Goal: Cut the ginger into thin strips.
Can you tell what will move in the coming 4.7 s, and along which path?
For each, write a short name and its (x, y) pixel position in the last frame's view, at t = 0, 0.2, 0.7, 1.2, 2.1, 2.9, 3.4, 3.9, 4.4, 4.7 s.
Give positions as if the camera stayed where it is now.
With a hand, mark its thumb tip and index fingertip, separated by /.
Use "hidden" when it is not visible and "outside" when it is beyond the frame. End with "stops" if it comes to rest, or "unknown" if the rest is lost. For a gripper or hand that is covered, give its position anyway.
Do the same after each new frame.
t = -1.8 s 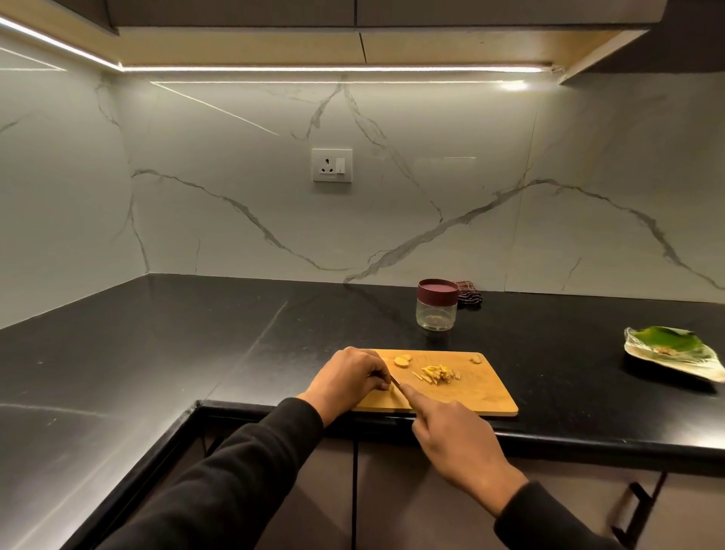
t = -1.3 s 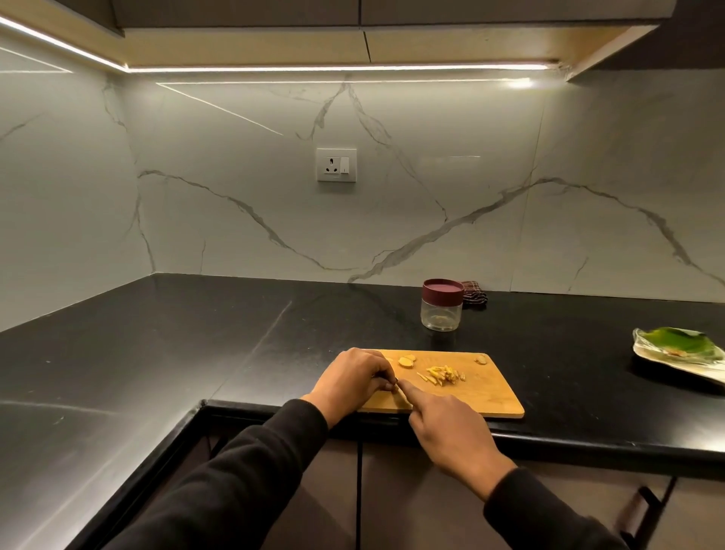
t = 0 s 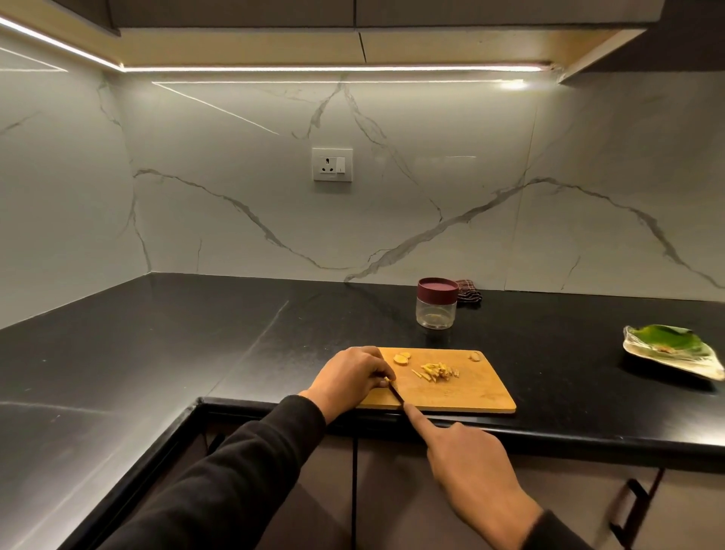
small knife with green handle: (397, 394) (396, 393) (400, 383) (414, 377) (394, 389) (396, 391) (398, 394) (404, 384) (391, 380) (392, 390)
right hand: (433, 435)/(407, 381) (429, 434)/(408, 382) (420, 404)/(412, 361) (428, 403)/(425, 360) (402, 397)/(393, 361) (418, 420)/(405, 374) (437, 429)/(411, 380) (422, 406)/(416, 362) (405, 401)/(400, 359) (400, 399)/(391, 360)

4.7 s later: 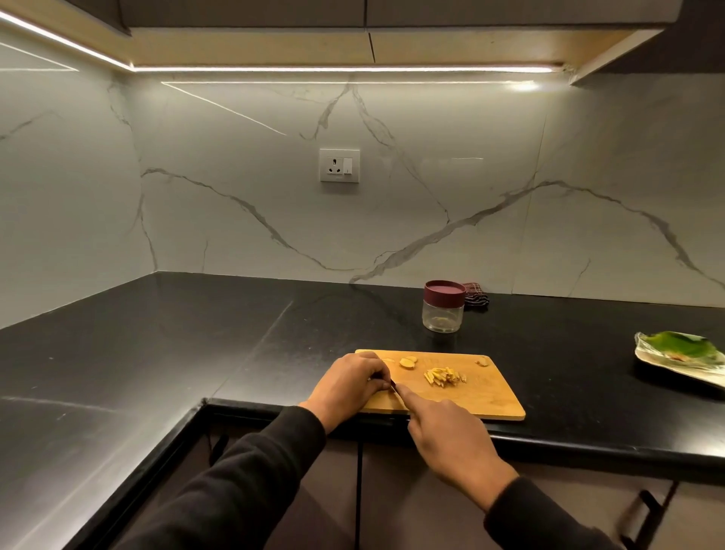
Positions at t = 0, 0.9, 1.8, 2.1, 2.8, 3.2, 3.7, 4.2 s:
small knife with green handle: (399, 395) (410, 399) (413, 395) (422, 385) (399, 389) (400, 397) (400, 394) (406, 398)
left hand: (388, 377)/(392, 376) (389, 378)/(394, 372) (391, 381)/(406, 356) (389, 379)/(395, 377) (388, 378)/(392, 377) (388, 377)/(392, 377) (387, 377)/(391, 375) (389, 382)/(402, 378)
right hand: (407, 404)/(398, 363) (456, 438)/(425, 386) (446, 425)/(427, 376) (446, 411)/(437, 367) (414, 411)/(403, 371) (408, 405)/(398, 368) (423, 426)/(412, 377) (458, 438)/(418, 385)

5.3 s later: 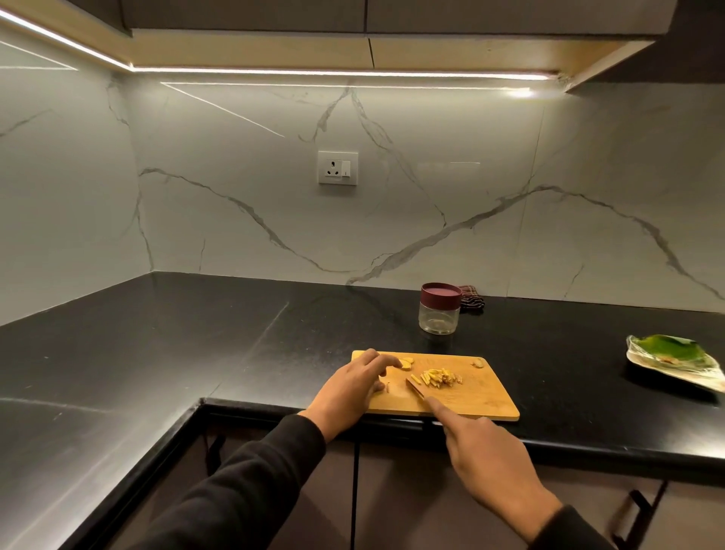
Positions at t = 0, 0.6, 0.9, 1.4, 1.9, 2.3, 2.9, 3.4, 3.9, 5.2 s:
small knife with green handle: (417, 389) (410, 386) (414, 384) (413, 382) (419, 388) (424, 388) (429, 385) (434, 389) (433, 385) (419, 384)
ginger slice: (406, 365) (406, 365) (406, 365) (406, 365) (406, 365) (406, 365) (406, 365) (403, 363) hidden (405, 388)
left hand: (384, 383)/(401, 361) (364, 374)/(376, 376) (365, 376)/(377, 378) (367, 375)/(377, 379) (366, 376)/(376, 380) (365, 376)/(376, 379) (370, 379)/(377, 379) (413, 367)/(402, 355) (410, 364)/(401, 353) (401, 382)/(405, 381)
right hand: (443, 413)/(429, 369) (426, 410)/(424, 363) (435, 406)/(427, 362) (437, 405)/(426, 363) (440, 402)/(424, 369) (448, 401)/(430, 371) (451, 401)/(434, 372) (451, 401)/(435, 373) (451, 400)/(437, 372) (431, 408)/(426, 364)

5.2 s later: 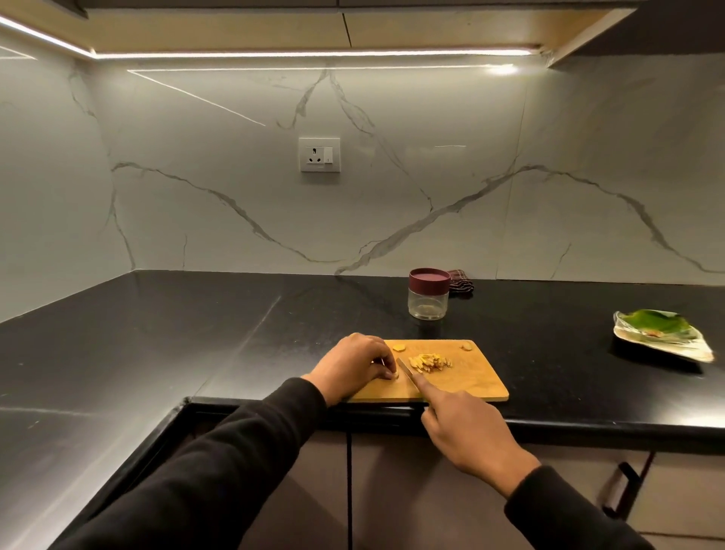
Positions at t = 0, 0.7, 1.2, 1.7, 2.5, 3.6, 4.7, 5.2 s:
small knife with green handle: (408, 371) (404, 382) (402, 380) (402, 383) (415, 377) (400, 384) (402, 382) (413, 372)
left hand: (391, 370)/(395, 368) (394, 365)/(397, 362) (392, 365)/(393, 365) (391, 367)/(404, 364) (388, 369)/(395, 369) (389, 366)/(392, 365) (389, 365)/(408, 341) (388, 368)/(393, 366)
right hand: (421, 394)/(415, 350) (405, 386)/(397, 352) (413, 405)/(407, 360) (431, 418)/(411, 367) (434, 398)/(427, 354) (407, 395)/(398, 356) (429, 412)/(413, 363) (430, 393)/(424, 350)

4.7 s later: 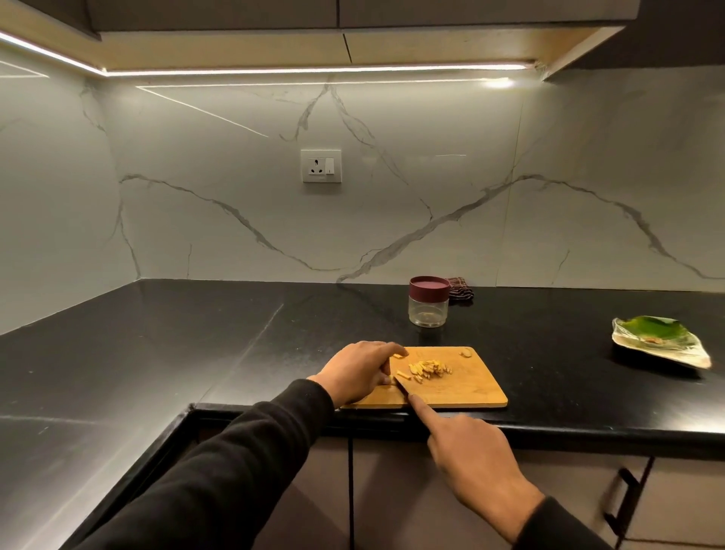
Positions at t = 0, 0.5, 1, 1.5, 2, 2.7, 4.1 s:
left hand: (389, 371)/(408, 347) (389, 374)/(393, 373) (390, 372)/(391, 372) (390, 372)/(392, 371) (388, 373)/(391, 372) (389, 374)/(406, 358) (389, 371)/(389, 371)
right hand: (428, 418)/(412, 369) (430, 399)/(423, 357) (409, 397)/(398, 359) (403, 394)/(393, 359) (429, 421)/(406, 373) (432, 422)/(409, 373) (404, 399)/(395, 364)

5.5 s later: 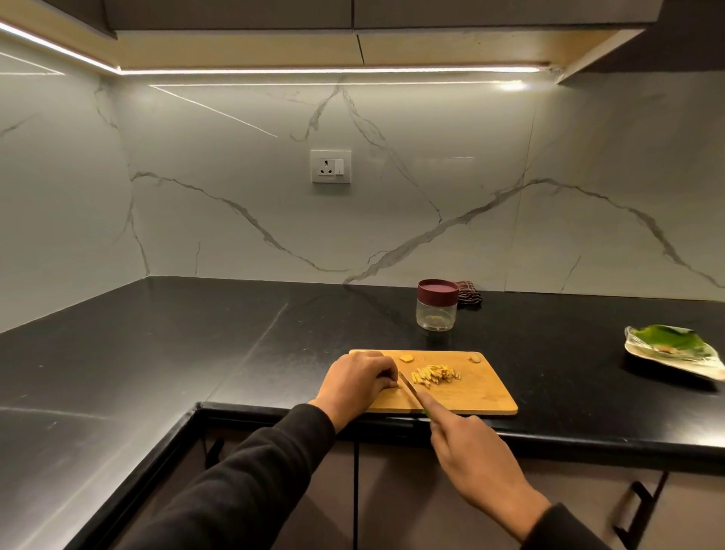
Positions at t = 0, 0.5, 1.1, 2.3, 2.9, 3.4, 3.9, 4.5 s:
small knife with green handle: (409, 387) (407, 390) (407, 392) (402, 391) (406, 391) (428, 385) (437, 386) (437, 386)
left hand: (397, 375)/(398, 372) (397, 374)/(398, 372) (398, 374)/(398, 371) (373, 362)/(379, 359) (378, 362)/(381, 359) (380, 363)/(385, 358) (394, 369)/(400, 356) (408, 362)/(414, 357)
right hand: (427, 414)/(420, 372) (416, 399)/(402, 364) (431, 413)/(418, 371) (428, 413)/(414, 367) (429, 412)/(414, 372) (448, 403)/(432, 369) (454, 399)/(439, 365) (455, 398)/(442, 362)

